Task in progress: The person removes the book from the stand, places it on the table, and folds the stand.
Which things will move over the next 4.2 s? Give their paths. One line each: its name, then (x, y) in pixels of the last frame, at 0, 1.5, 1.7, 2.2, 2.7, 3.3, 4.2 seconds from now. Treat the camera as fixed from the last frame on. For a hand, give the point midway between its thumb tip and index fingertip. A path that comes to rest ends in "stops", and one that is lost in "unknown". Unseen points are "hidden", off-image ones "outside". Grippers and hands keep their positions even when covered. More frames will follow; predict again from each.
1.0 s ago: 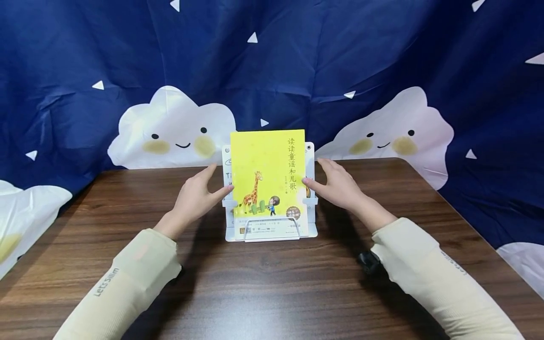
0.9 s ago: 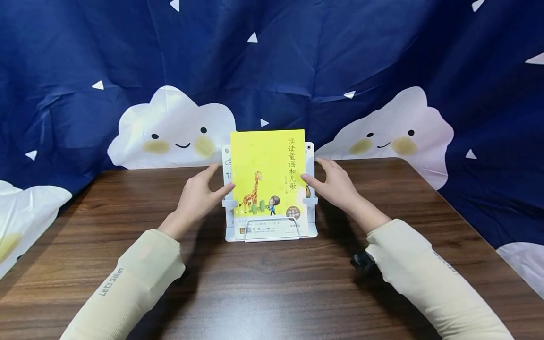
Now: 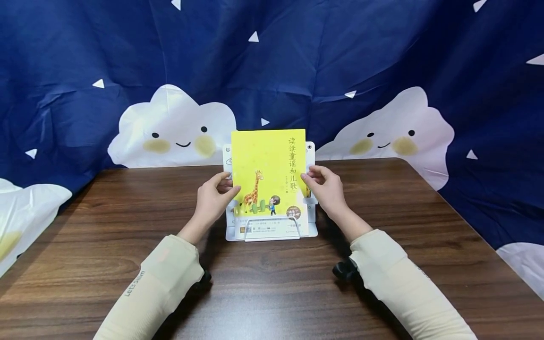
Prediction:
yellow children's book: (269, 184) (270, 183) (270, 182) (270, 172) (270, 162) (272, 145) (253, 135)
left hand: (242, 180) (240, 185) (240, 184) (240, 177) (239, 168) (238, 154) (218, 145)
right hand: (312, 172) (311, 180) (311, 179) (313, 171) (314, 161) (319, 148) (304, 138)

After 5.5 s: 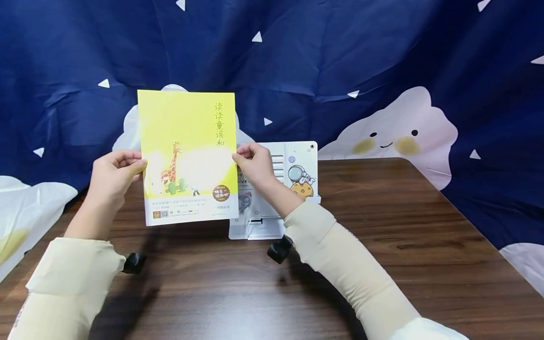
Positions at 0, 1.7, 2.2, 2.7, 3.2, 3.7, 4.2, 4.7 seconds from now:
yellow children's book: (189, 159) (163, 199) (165, 205) (167, 211) (172, 215) stops
right hand: (241, 155) (207, 196) (208, 203) (210, 209) (214, 216) (212, 217) stops

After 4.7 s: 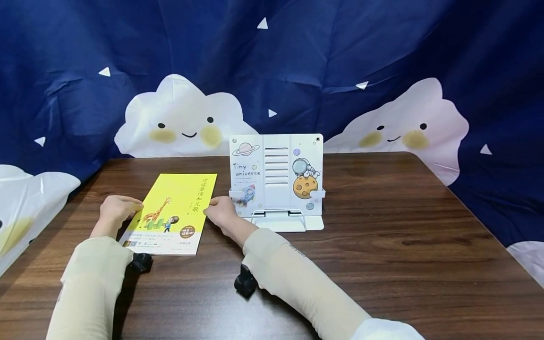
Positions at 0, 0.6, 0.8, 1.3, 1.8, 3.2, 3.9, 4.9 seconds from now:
left hand: (148, 206) (148, 201) (148, 196) (158, 184) (179, 176) (224, 177) (240, 185) (249, 192)
right hand: (212, 208) (211, 211) (211, 210) (211, 204) (230, 186) (315, 169) (327, 180) (318, 187)

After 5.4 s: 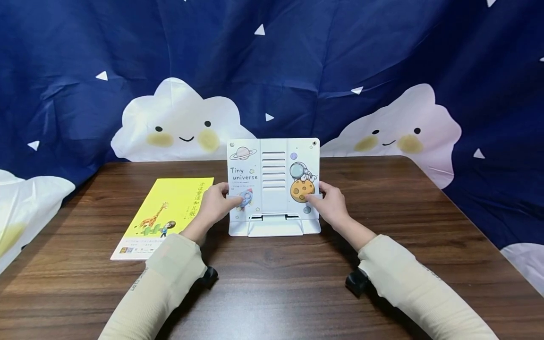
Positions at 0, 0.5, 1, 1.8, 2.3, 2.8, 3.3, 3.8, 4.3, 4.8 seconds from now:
left hand: (244, 194) (244, 196) (241, 200) (241, 200) (241, 202) (244, 207) (249, 214) (253, 221) (259, 225) (268, 230)
right hand: (315, 190) (316, 189) (316, 187) (313, 180) (312, 178) (311, 175) (309, 172) (305, 170) (300, 169) (295, 166)

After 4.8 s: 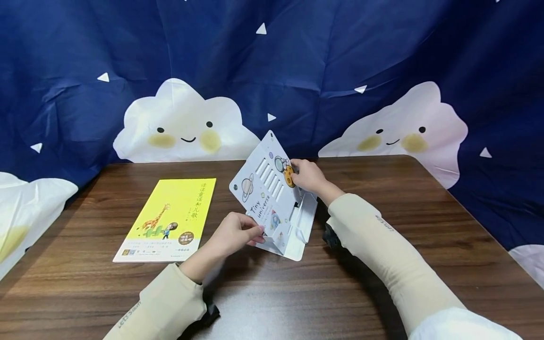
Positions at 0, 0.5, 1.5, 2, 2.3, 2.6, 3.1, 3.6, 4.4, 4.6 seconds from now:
white folding book stand: (274, 194) (274, 194) (277, 195) (278, 196) (280, 196) (281, 197) (282, 198) (282, 199) stops
left hand: (270, 232) (279, 234) (294, 231) (301, 231) (305, 229) (306, 228) (311, 226) (315, 224) (318, 226) (312, 228)
right hand: (297, 167) (291, 166) (284, 165) (281, 165) stops

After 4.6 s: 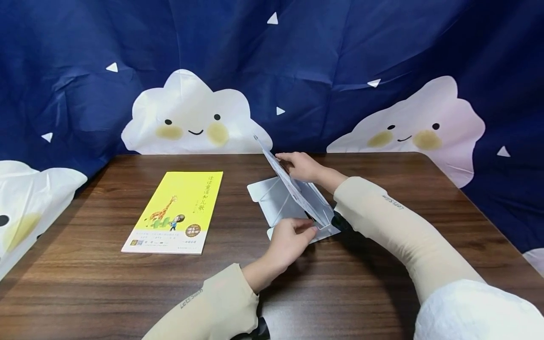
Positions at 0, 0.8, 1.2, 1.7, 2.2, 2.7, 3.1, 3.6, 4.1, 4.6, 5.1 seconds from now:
white folding book stand: (291, 195) (291, 195) (291, 195) (291, 195) (291, 195) (293, 199) (292, 199) (292, 199) (297, 196) (301, 194) (302, 194)
left hand: (321, 225) (280, 204) (274, 195) (278, 199) (278, 206) stops
right hand: (288, 160) (308, 162) (311, 168) (311, 189) (312, 204) (315, 214) (316, 214) (317, 214) (326, 210) (332, 206) (333, 205)

